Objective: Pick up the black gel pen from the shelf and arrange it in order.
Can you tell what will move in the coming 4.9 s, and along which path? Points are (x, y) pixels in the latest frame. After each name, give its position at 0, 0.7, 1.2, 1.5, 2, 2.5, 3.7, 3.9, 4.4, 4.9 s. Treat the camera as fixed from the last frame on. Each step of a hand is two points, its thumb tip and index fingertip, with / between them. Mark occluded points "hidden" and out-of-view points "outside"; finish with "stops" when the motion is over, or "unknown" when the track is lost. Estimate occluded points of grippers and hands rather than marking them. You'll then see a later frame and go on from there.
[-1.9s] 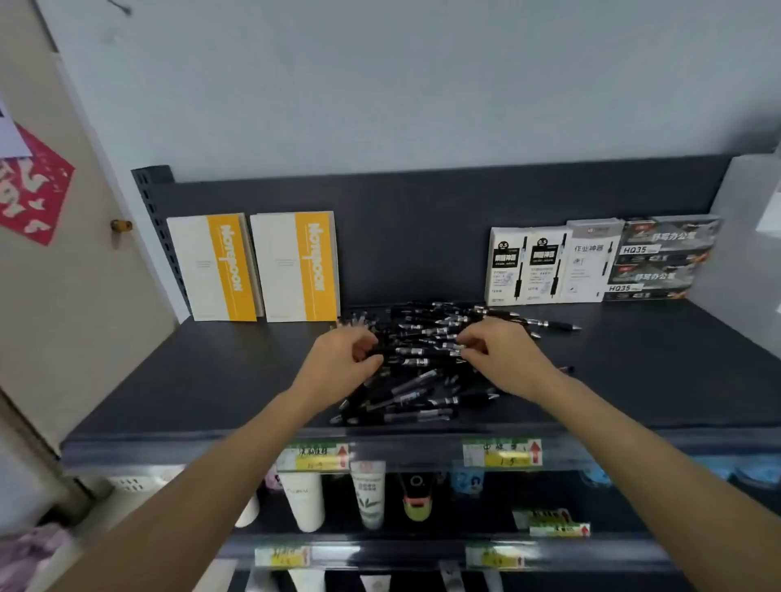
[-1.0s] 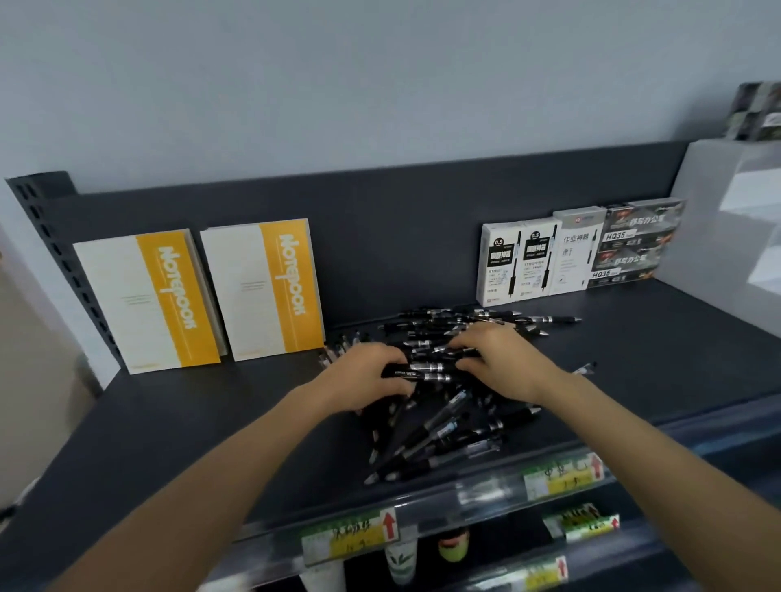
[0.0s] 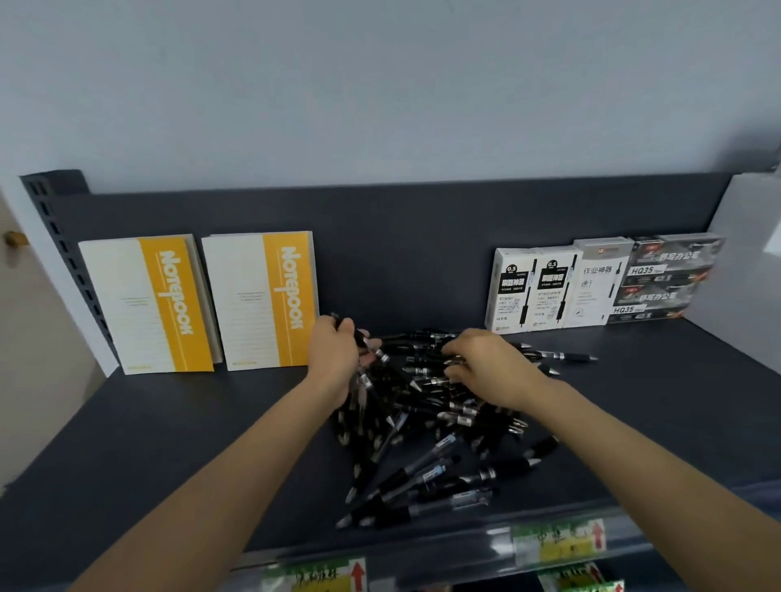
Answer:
pair of black gel pens: (364, 366) (336, 398) (241, 421) (151, 457) (90, 480) (101, 483) (95, 478) (91, 481) (97, 446) (97, 446)
pair of black gel pens: (430, 361) (426, 370) (325, 367) (246, 407) (178, 429) (155, 424) (119, 466) (125, 471) (128, 457) (128, 457)
left hand: (342, 319)/(354, 321) (345, 334)/(348, 331) (270, 370)/(270, 362) (172, 404)/(184, 386) (110, 429)/(116, 409) (126, 433)/(109, 404) (123, 439)/(130, 398) (146, 426)/(152, 387) (249, 421)/(265, 397) (317, 385)/(328, 383)
right hand: (444, 366)/(444, 355) (431, 376)/(431, 355) (322, 368)/(336, 377) (230, 401)/(241, 405) (160, 423)/(180, 422) (159, 438)/(179, 435) (124, 457)/(154, 450) (164, 434)/(181, 424) (337, 406)/(347, 398) (361, 394)/(373, 402)

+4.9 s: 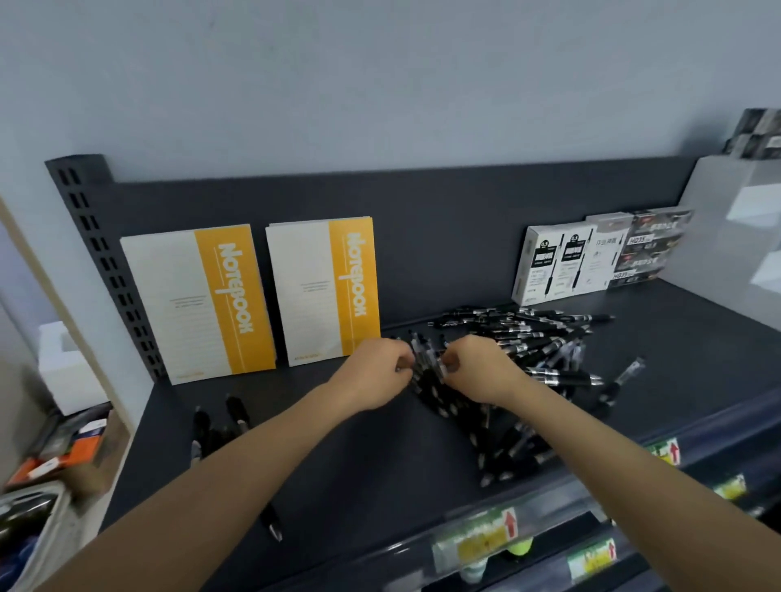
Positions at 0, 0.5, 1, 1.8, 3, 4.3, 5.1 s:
clear-barrel gel pen: hidden hidden (404, 366) (383, 375) (374, 416) (376, 457) (376, 457)
bunch of clear-barrel gel pens: (431, 372) (429, 372) (425, 377) (419, 381) (412, 386) (415, 404) (420, 408)
left hand: (409, 366)/(413, 362) (415, 372)/(405, 356) (396, 374)/(412, 364) (389, 380)/(383, 372) (381, 414)/(370, 401) (383, 401)/(405, 389) (412, 413)/(423, 382)
right hand: (447, 369)/(457, 376) (443, 380)/(462, 372) (438, 384)/(452, 369) (402, 343)/(411, 342) (415, 413)/(432, 412) (437, 398)/(419, 398) (447, 395)/(445, 392)

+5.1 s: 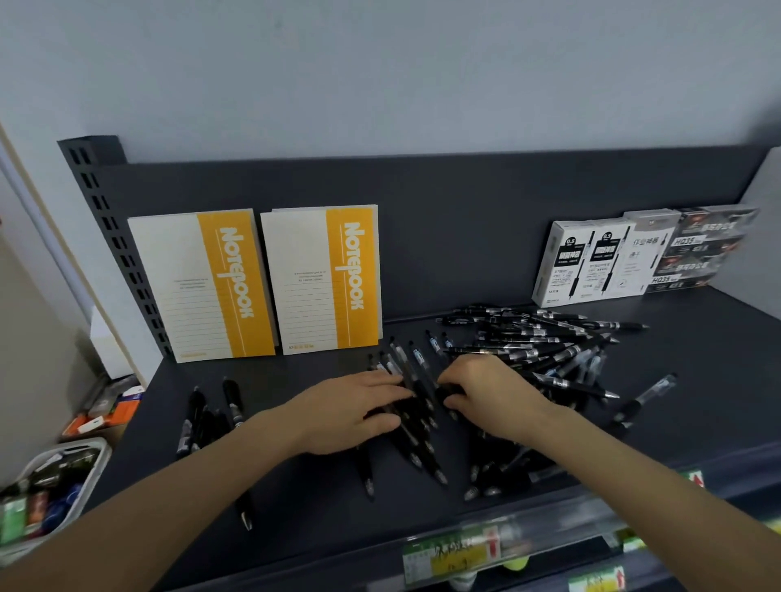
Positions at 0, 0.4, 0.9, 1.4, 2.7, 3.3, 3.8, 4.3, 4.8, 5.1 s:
black gel pen: hidden (480, 350) (485, 350) (487, 346) (198, 446) (199, 444) (188, 446) (176, 448) stops
pair of black gel pens: hidden hidden (525, 372) (523, 388) (287, 440) (249, 462) (243, 455) stops
left hand: (401, 413)/(419, 382) (430, 378)/(437, 353) (455, 346)/(463, 340) (460, 340)/(465, 334) (216, 395)/(197, 394) (218, 414)/(202, 388) (218, 410)/(190, 381) (378, 396)/(372, 373) (500, 380)/(490, 360) (495, 364)/(488, 340)
right hand: (443, 397)/(442, 394) (507, 347)/(496, 336) (524, 378)/(516, 363) (516, 403)/(515, 384) (252, 422)/(273, 409) (239, 464)/(261, 463) (254, 449)/(262, 402) (443, 386)/(433, 367) (569, 371)/(549, 354) (556, 367)/(534, 348)

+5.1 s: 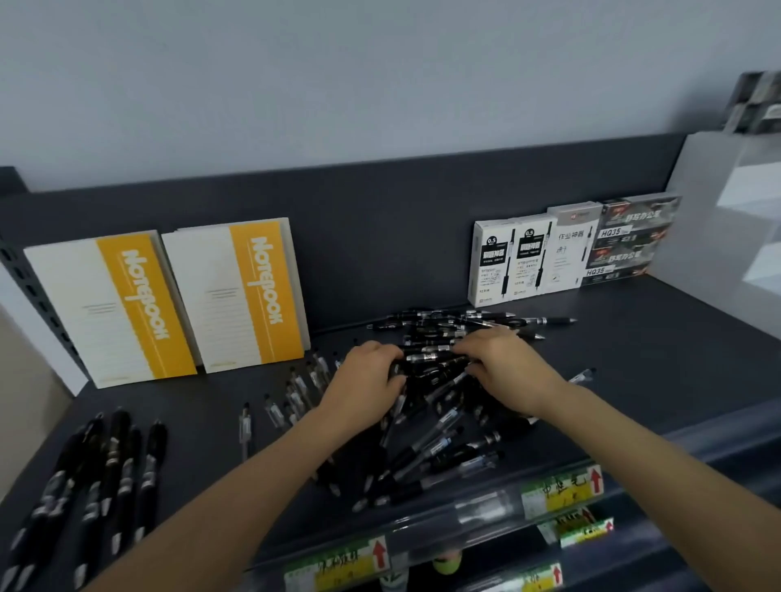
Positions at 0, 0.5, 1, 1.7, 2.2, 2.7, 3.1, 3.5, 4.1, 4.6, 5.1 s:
clear-barrel gel pen: (245, 439) (245, 439) (245, 439) (245, 439) (245, 439) (245, 439) (245, 439) (245, 439) (245, 439) (245, 439) (305, 445)
bunch of clear-barrel gel pens: (303, 397) (303, 397) (303, 397) (303, 397) (303, 397) (303, 397) (303, 397) (303, 397) (303, 397) (303, 397) (333, 407)
black gel pen: hidden hidden hidden hidden (470, 333) (432, 316) (272, 388) (84, 500) (104, 474) hidden hidden
pair of black gel pens: hidden hidden (474, 361) (489, 347) (492, 345) (450, 309) (302, 351) (166, 466) (159, 488) (168, 478) (176, 469)
left hand: (407, 370)/(404, 346) (423, 388)/(420, 349) (445, 357)/(446, 351) (463, 348)/(463, 337) (466, 346)/(460, 324) (443, 314)/(446, 324) (270, 358)/(265, 386) (77, 476)/(56, 498) (136, 462)/(88, 460) (221, 424)/(179, 397) (291, 404)/(288, 414)
right hand: (469, 368)/(452, 350) (463, 373)/(451, 353) (500, 353)/(481, 346) (502, 345)/(490, 339) (509, 353)/(503, 346) (452, 333)/(467, 329) (297, 375)/(308, 372) (139, 464)/(137, 455) (149, 484)/(155, 473) (241, 394)/(236, 376) (381, 354)/(349, 361)

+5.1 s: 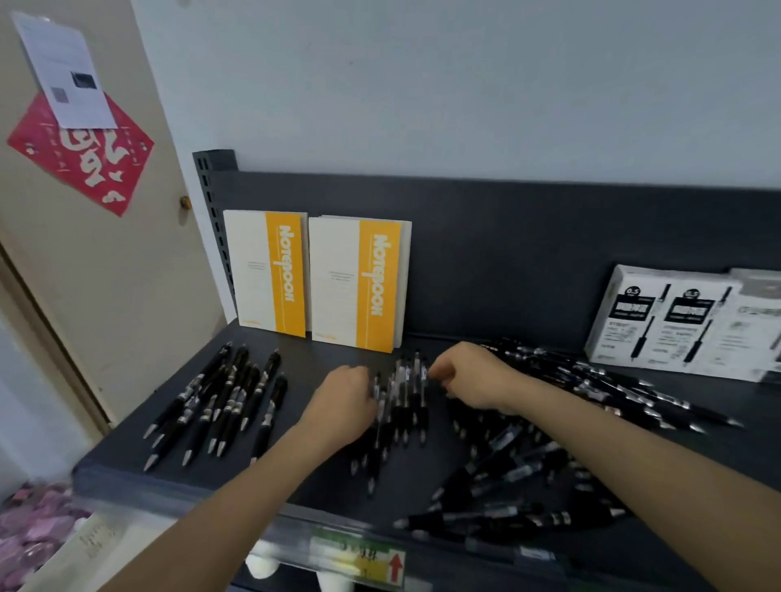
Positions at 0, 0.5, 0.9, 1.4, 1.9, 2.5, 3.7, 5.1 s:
clear-barrel gel pen: (365, 433) (365, 419) (366, 407) (366, 407) hidden hidden hidden hidden
bunch of clear-barrel gel pens: (397, 409) (422, 414) (395, 412) stops
clear-barrel gel pen: hidden hidden (484, 452) (490, 449) (481, 417) (416, 380) hidden hidden
clear-barrel gel pen: hidden hidden (522, 459) (533, 453) (516, 423) (476, 397) hidden hidden
black gel pen: (555, 519) (555, 519) (555, 519) (555, 519) (555, 519) (555, 519) (552, 486) (373, 374)
left hand: (366, 392)/(361, 399) (454, 412)/(460, 384) (497, 407)/(492, 388) (509, 447)/(504, 432) (485, 418)/(488, 410) (417, 383)/(412, 374) (470, 493)/(476, 455) (315, 373)/(295, 370)
right hand: (463, 376)/(429, 371) (518, 402)/(474, 399) (549, 414)/(518, 400) (564, 435)/(541, 418) (548, 398)/(539, 395) (492, 354)/(494, 357) (563, 487)/(548, 473) (378, 383)/(379, 391)

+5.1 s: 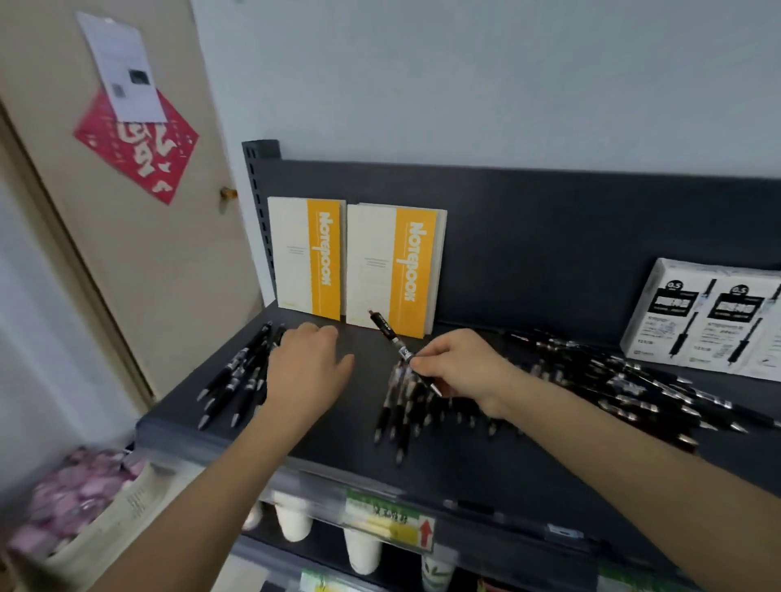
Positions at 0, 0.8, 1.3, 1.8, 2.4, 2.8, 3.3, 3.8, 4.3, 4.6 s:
black gel pen: (405, 354) (270, 379) stops
clear-barrel gel pen with blue label: (531, 522) (531, 522) (531, 522) (531, 522) (548, 525) (510, 479) (501, 451) (453, 393) (475, 388) hidden
clear-barrel gel pen: hidden hidden (745, 585) (745, 585) (745, 585) (745, 585) (709, 555) (518, 404) (544, 398) hidden
left hand: (350, 350)/(331, 348) (339, 385)/(337, 370) (522, 531)/(520, 495) (557, 509)/(546, 491) (597, 533)/(630, 534) (578, 479)/(580, 464) (556, 434)/(558, 425) (476, 345)/(473, 343) (501, 356)/(497, 353) (549, 402)/(557, 397)
right hand: (411, 362)/(411, 370) (364, 362)/(362, 363) (547, 423)/(535, 412) (634, 458)/(615, 435) (654, 476)/(638, 451) (729, 522)/(718, 511) (763, 553)/(755, 546) (544, 394)/(542, 391) (577, 377)/(567, 371) (590, 422)/(567, 396)

